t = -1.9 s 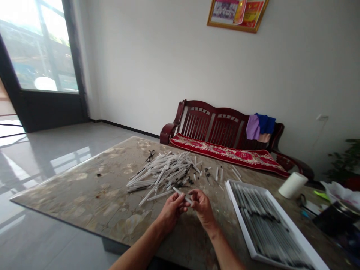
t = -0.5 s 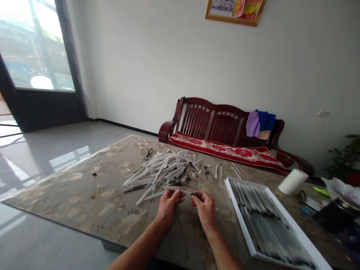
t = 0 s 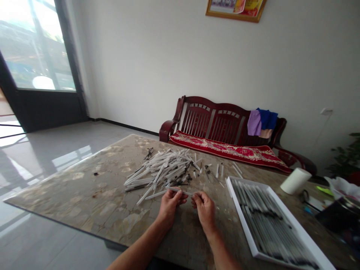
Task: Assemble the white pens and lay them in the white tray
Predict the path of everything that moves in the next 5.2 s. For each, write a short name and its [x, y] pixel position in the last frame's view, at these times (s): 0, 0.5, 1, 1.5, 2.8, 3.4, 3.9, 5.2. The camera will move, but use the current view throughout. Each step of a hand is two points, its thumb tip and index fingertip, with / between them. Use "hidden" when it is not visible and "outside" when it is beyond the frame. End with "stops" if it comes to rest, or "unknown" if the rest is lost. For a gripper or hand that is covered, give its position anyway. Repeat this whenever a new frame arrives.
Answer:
white pen: [181, 191] [181, 193] [180, 190] [174, 189] [173, 189] [175, 188] [177, 188] [179, 191]
left hand: [184, 191]/[180, 191] [184, 191]/[181, 192] [181, 190]/[178, 190] [177, 186]/[174, 189] [176, 185]/[173, 189] [178, 186]/[175, 188] [180, 187]/[177, 189] [184, 190]/[180, 191]
right hand: [193, 193]/[192, 197] [192, 196]/[191, 203] [194, 195]/[192, 199] [196, 183]/[193, 181] [193, 182]/[189, 179] [192, 191]/[192, 191] [193, 192]/[193, 192] [194, 192]/[192, 198]

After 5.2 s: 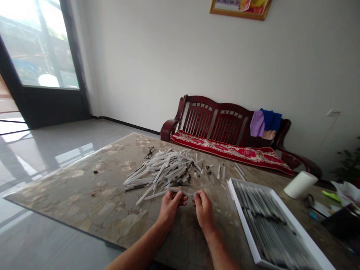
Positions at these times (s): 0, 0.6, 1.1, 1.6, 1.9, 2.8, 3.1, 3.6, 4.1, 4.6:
white pen: [180, 192] [174, 189] [174, 189] [173, 189] [174, 189] [177, 191] [177, 191] [175, 189] [180, 193] [176, 190]
small dark pen tip: hidden hidden hidden [192, 190] [191, 190] [190, 192] [191, 193] [187, 194] [186, 204] hidden
left hand: [184, 191]/[180, 192] [178, 187]/[174, 189] [177, 186]/[175, 189] [177, 187]/[174, 189] [178, 187]/[175, 189] [180, 189]/[177, 191] [181, 189]/[178, 191] [177, 187]/[178, 189] [181, 188]/[178, 181] [179, 189]/[177, 186]
right hand: [195, 194]/[193, 199] [197, 186]/[196, 185] [191, 180]/[188, 179] [190, 191]/[191, 189] [190, 191]/[190, 191] [191, 188]/[189, 198] [192, 187]/[191, 200] [197, 179]/[192, 185] [198, 177]/[195, 173] [201, 186]/[199, 183]

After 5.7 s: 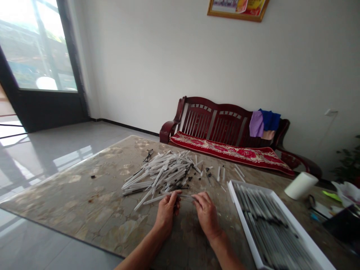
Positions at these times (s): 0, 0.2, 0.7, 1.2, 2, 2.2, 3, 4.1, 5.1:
white pen: [179, 195] [179, 195] [179, 196] [179, 196] [184, 201] [190, 201] [242, 200] hidden hidden
left hand: [178, 191]/[181, 193] [178, 191]/[182, 193] [178, 192]/[182, 194] [179, 193]/[183, 196] [188, 202]/[190, 197] [192, 206]/[192, 193] [191, 205]/[192, 199] [179, 206]/[184, 201] [189, 202]/[190, 196]
right hand: [195, 199]/[190, 197] [196, 199]/[191, 197] [195, 200]/[191, 197] [194, 200]/[189, 198] [191, 198]/[189, 203] [194, 196]/[194, 199] [240, 193]/[240, 195] [178, 180]/[175, 176] [187, 196]/[186, 195]

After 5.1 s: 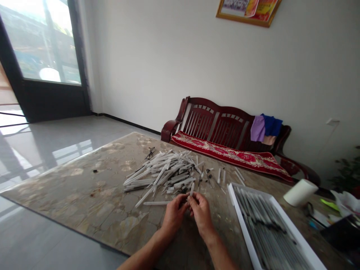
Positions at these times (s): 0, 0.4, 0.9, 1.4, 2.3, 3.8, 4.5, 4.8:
white pen: [191, 192] [170, 187] [173, 192] [174, 192] [176, 193] [183, 186] stops
thin pen refill: hidden hidden hidden [206, 189] [215, 192] stops
left hand: [190, 202]/[191, 197] [179, 192]/[178, 195] [179, 191]/[177, 193] [180, 191]/[178, 192] [182, 191]/[178, 192] [192, 186]/[189, 188] stops
right hand: [189, 196]/[188, 195] [194, 195]/[193, 194] [194, 199]/[188, 195] [203, 193]/[202, 195] [193, 197]/[193, 193] [203, 193]/[201, 192] stops

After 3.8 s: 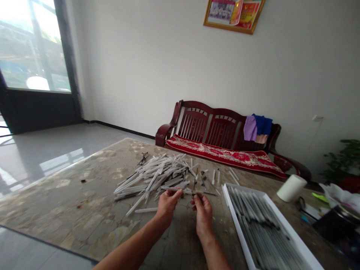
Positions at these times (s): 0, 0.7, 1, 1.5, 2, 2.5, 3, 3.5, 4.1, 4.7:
right hand: [195, 196]/[194, 195] [196, 194]/[195, 194] [195, 194]/[194, 193] [194, 193]/[192, 199] [196, 193]/[192, 200] [195, 194]/[192, 201] [196, 194]/[192, 205] [194, 195]/[192, 204] [194, 193]/[193, 208] [195, 189]/[192, 192]

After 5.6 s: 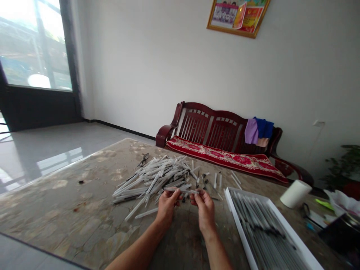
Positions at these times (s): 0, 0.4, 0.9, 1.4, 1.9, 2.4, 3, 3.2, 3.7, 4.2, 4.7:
white pen: [180, 191] [182, 193] [188, 196] [245, 201] hidden hidden hidden hidden hidden hidden hidden
white pen barrel: hidden hidden hidden hidden hidden hidden hidden hidden hidden [187, 183] [178, 187]
left hand: [181, 189]/[179, 191] [183, 191]/[180, 193] [188, 197]/[184, 195] [191, 206]/[193, 206] [191, 207]/[193, 208] [191, 207]/[193, 208] [192, 208]/[194, 209] [192, 208]/[194, 209] [188, 210]/[191, 211] [186, 201]/[189, 199] [182, 192]/[186, 198]
right hand: [195, 193]/[195, 191] [193, 195]/[194, 195] [192, 196]/[191, 196] [237, 190]/[239, 194] [238, 202]/[236, 200] [241, 199]/[252, 203] [238, 199]/[247, 200] [241, 201]/[252, 202] [197, 191]/[191, 185] [192, 193]/[189, 190] [192, 201]/[186, 201]

